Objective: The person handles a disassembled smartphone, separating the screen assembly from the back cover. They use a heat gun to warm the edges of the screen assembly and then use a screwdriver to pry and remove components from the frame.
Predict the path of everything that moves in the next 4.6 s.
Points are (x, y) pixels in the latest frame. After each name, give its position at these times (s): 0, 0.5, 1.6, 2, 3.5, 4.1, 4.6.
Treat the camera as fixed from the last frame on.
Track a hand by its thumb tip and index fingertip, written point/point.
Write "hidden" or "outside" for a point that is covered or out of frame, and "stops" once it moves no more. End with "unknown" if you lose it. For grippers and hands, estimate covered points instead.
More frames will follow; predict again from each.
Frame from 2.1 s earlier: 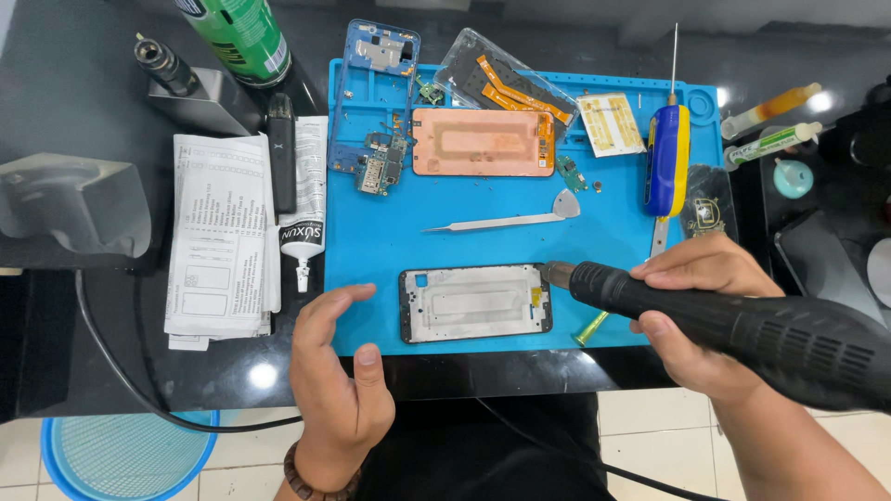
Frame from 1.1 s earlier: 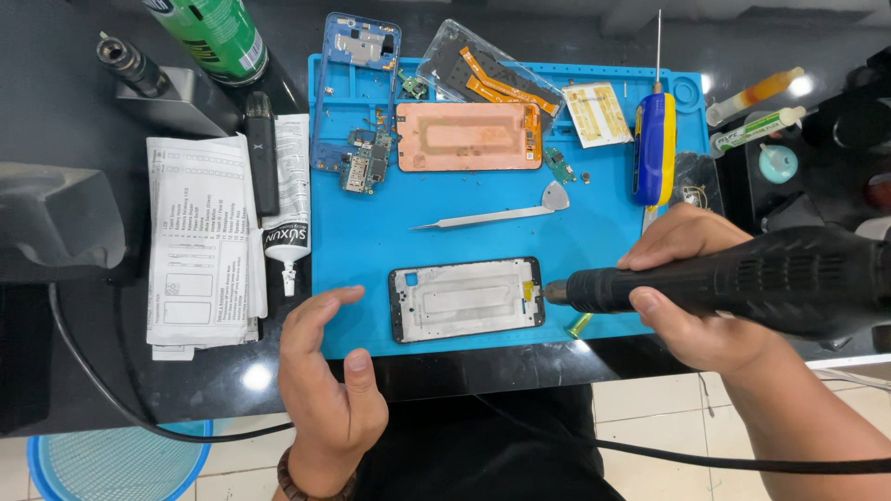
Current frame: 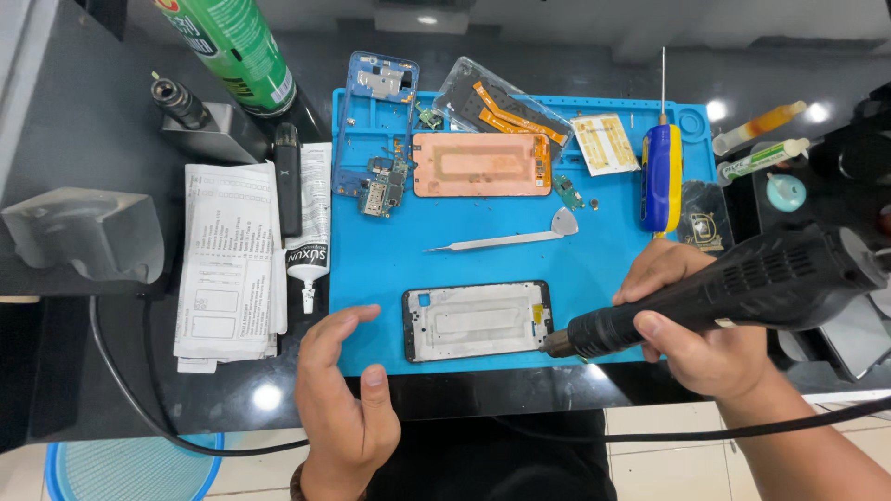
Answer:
black heat gun: (717, 295) (667, 298) (578, 310) (554, 316) (589, 275) (639, 281) (681, 286)
left hand: (373, 374)/(356, 327) (368, 375)/(357, 327) (350, 386)/(359, 333) (348, 385)/(363, 333) (354, 382)/(372, 337) (361, 379)/(377, 333) (363, 376)/(379, 333)
right hand: (642, 321)/(634, 308) (610, 324)/(600, 307) (525, 340)/(517, 321) (497, 345)/(491, 322) (522, 284)/(519, 270) (567, 288)/(569, 270) (600, 286)/(605, 274)

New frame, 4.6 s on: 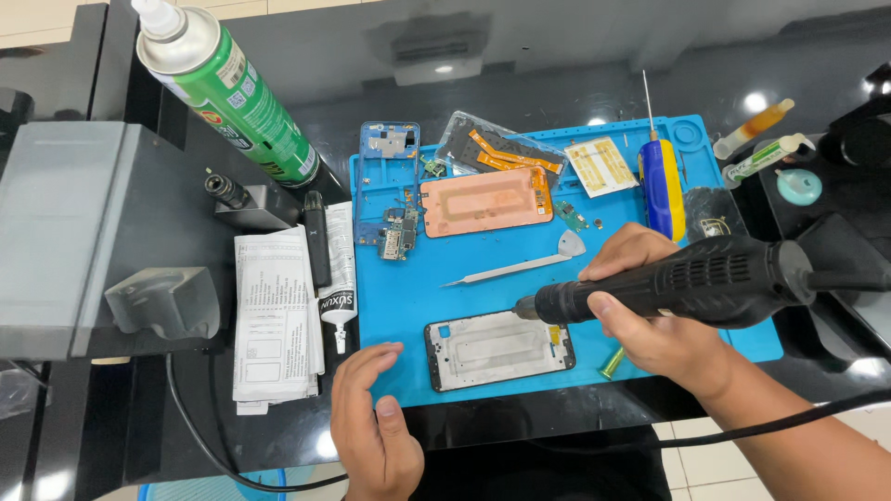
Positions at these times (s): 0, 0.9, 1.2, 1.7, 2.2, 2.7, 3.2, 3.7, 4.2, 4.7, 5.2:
black heat gun: (668, 288) (714, 278) (712, 271) (704, 272) (712, 282) (699, 289) (687, 296) (638, 307) (572, 325) (531, 334) (537, 314)
right hand: (593, 297)/(596, 285) (633, 290)/(639, 277) (630, 287)/(637, 277) (627, 289)/(633, 279) (630, 305)/(633, 290) (624, 322)/(627, 307) (619, 327)/(618, 313) (574, 340)/(575, 324) (514, 353)/(517, 340) (479, 363)/(480, 345) (479, 331)/(480, 311)

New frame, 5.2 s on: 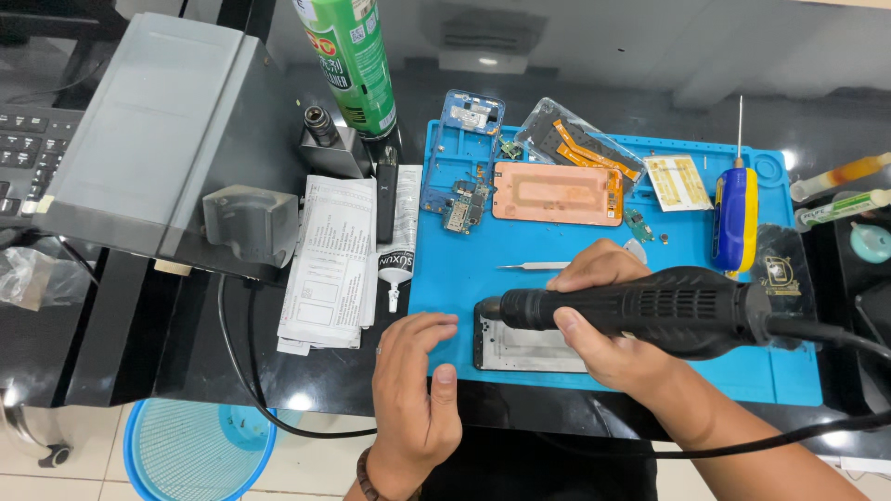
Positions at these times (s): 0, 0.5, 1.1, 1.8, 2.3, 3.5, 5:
black heat gun: (626, 310) (662, 317) (730, 327) (795, 330) (787, 336) (748, 350) (632, 329)
right hand: (559, 316)/(564, 296) (586, 318)/(595, 301) (646, 321)/(654, 304) (703, 319)/(716, 308) (699, 336)/(706, 325) (671, 365)/(668, 353) (569, 335)/(570, 318)

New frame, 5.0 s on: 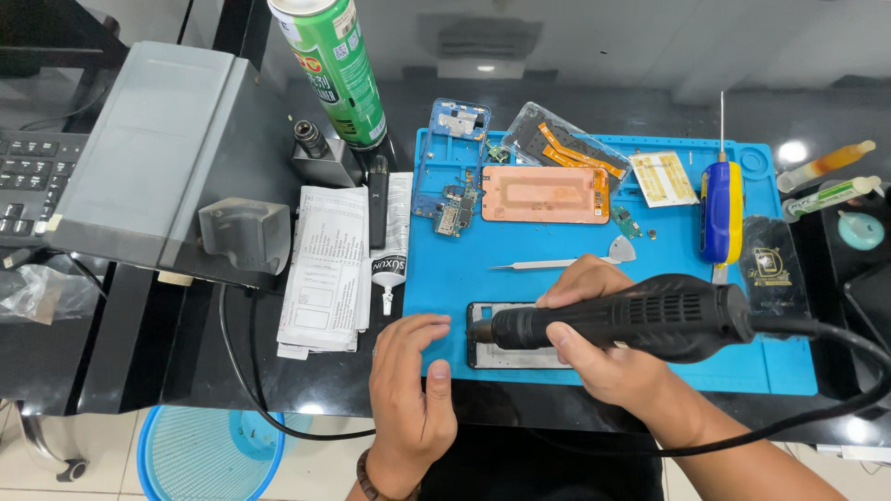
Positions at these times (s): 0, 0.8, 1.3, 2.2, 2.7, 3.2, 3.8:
black heat gun: (613, 320) (661, 330) (734, 332) (775, 331) (739, 351) (452, 404) outside
left hand: (439, 366)/(451, 338) (442, 367)/(454, 339) (446, 366)/(455, 338) (446, 367)/(455, 340) (443, 366)/(455, 341) outside/(455, 408) outside
right hand: (553, 328)/(553, 312) (591, 348)/(595, 336) (653, 349)/(657, 337) (686, 331)/(691, 315) (650, 344)/(659, 319) (463, 425)/(433, 391) (506, 428)/(470, 416)

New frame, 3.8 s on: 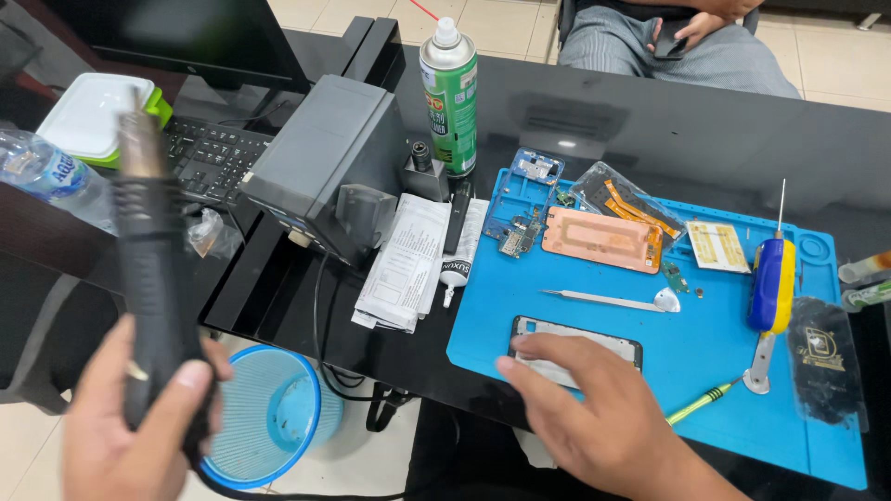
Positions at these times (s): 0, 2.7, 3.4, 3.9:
black heat gun: (157, 285) (367, 220) stops
black and silver phone frame: (571, 348) (571, 348) (612, 367) (580, 335)
blue and yellow electric screwdriver: (773, 285) (802, 277) (749, 392) (688, 367)
left hand: (201, 371)/(202, 358) (470, 448)/(465, 425) (546, 367)/(531, 345) (522, 328)/(508, 300)
right hand: (533, 398)/(507, 368) (787, 291)/(845, 262) (733, 403)/(728, 367) (644, 381)/(651, 367)

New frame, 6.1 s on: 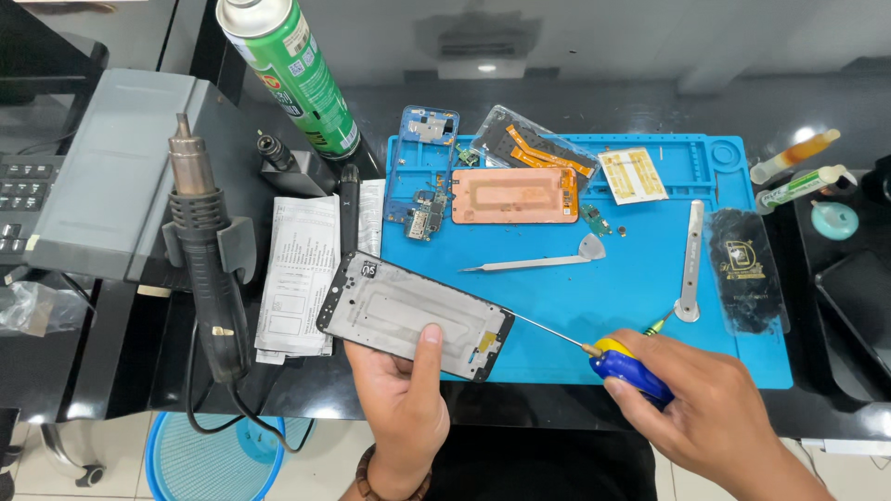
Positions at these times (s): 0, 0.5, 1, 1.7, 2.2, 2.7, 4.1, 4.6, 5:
black and silver phone frame: (415, 316) (424, 321) (430, 321) (444, 328) (457, 334) (458, 337) (467, 342) (472, 349) (474, 361)
blue and yellow electric screwdriver: (629, 372) (623, 368) (622, 367) (611, 364) (603, 361) (594, 357) (580, 354) (570, 348) (581, 337)
left hand: (430, 339)/(376, 296) (438, 345)/(383, 297) (442, 346)/(393, 298) (457, 354)/(415, 310) (467, 360)/(427, 312) (471, 366)/(430, 319) (478, 373)/(437, 323) (482, 379)/(447, 327) (479, 386)/(445, 323)
right hand: (615, 390)/(611, 351) (608, 387)/(608, 350) (607, 387)/(606, 350) (597, 382)/(596, 346) (586, 376)/(584, 345) (580, 373)/(580, 338) (563, 371)/(562, 335) (552, 363)/(551, 330) (567, 353)/(563, 321)

